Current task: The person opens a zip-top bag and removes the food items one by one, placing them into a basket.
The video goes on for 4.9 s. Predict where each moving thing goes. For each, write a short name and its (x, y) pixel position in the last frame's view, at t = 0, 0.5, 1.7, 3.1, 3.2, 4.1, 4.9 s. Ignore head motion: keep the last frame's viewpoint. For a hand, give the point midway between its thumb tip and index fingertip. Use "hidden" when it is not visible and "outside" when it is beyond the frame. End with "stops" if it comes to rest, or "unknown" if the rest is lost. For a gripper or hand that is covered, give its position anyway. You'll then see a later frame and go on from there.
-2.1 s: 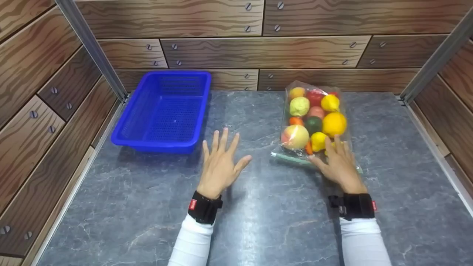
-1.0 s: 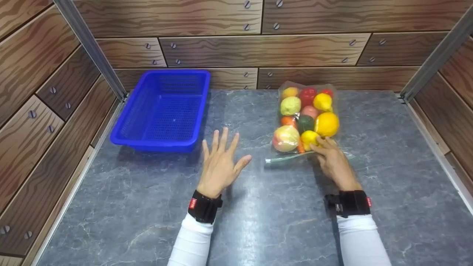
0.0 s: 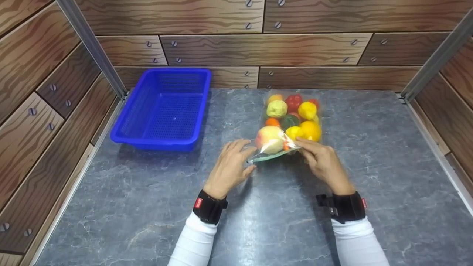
clear zip-top bag of fruit: (290, 127) (284, 126) (283, 134) (271, 130) (270, 130) (270, 132) (269, 138)
yellow-pink peach: (270, 140) (264, 139) (264, 144) (248, 131) (247, 130) (244, 137) (249, 148)
orange carrot with green top: (276, 126) (269, 125) (261, 133) (260, 149) (260, 148) (259, 150) (261, 158)
yellow lemon: (294, 134) (288, 132) (286, 151) (272, 146) (271, 145) (272, 150) (273, 154)
left hand: (262, 161) (253, 160) (260, 154) (232, 144) (230, 144) (230, 151) (248, 161)
right hand: (302, 149) (299, 148) (260, 161) (291, 152) (297, 153) (318, 152) (313, 161)

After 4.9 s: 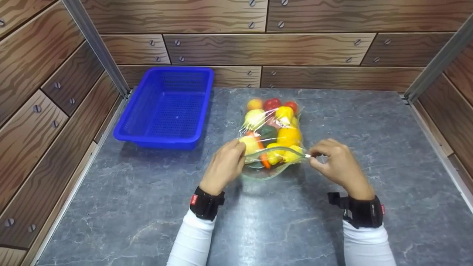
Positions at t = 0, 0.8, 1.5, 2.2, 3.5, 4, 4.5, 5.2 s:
yellow-pink peach: (251, 147) (252, 145) (248, 145) (238, 149) (240, 154) (238, 156) (237, 155) (247, 160)
orange carrot with green top: (263, 157) (264, 158) (255, 162) (247, 157) stops
yellow lemon: (275, 153) (274, 154) (266, 157) (263, 159) stops
left hand: (250, 160) (248, 146) (240, 146) (232, 140) (249, 161) (248, 160) (247, 157) (258, 165)
right hand: (315, 161) (296, 157) (288, 173) (289, 164) stops

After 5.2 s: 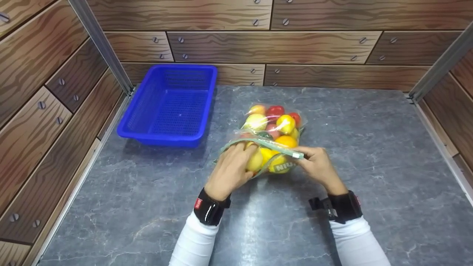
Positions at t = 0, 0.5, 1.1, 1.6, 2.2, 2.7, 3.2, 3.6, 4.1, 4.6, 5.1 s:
yellow-pink peach: (250, 158) (256, 163) (260, 152) (222, 124) (191, 112) (184, 113) (186, 118) (187, 126) stops
left hand: (261, 163) (268, 164) (270, 156) (230, 127) (200, 113) (194, 114) (196, 119) (199, 125) (198, 131) (202, 126) (235, 128)

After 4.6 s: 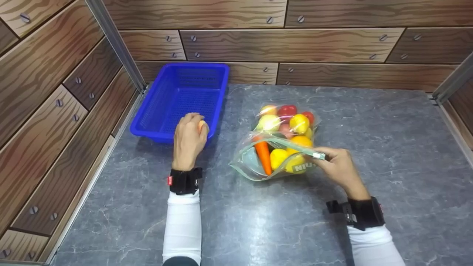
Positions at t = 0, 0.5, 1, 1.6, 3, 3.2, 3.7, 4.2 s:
orange carrot with green top: (263, 154) (263, 154) (262, 151) (261, 147) (253, 145) (255, 143) (261, 150) (259, 154)
left hand: (213, 125) (247, 129) (278, 160) (278, 169) (265, 154) (266, 161) (266, 163) (265, 157)

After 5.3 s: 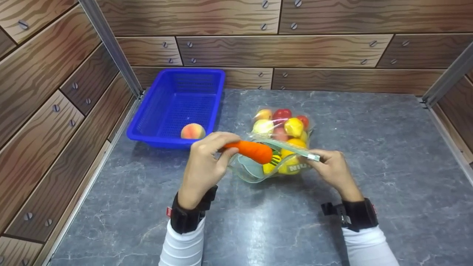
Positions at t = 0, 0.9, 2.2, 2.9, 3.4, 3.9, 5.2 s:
orange carrot with green top: (251, 151) (236, 138) (182, 103) (187, 118) stops
left hand: (247, 148) (220, 136) (174, 117) (185, 125) (185, 128) (189, 135) (230, 130)

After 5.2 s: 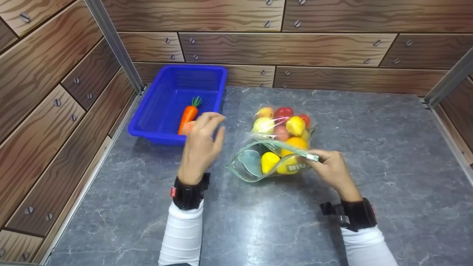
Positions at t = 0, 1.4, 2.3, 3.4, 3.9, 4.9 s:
yellow lemon: (271, 163) (274, 161) (270, 166) (273, 163) (273, 164) (253, 147)
left hand: (232, 127) (281, 165) (278, 169) (275, 169) (278, 167) (263, 148)

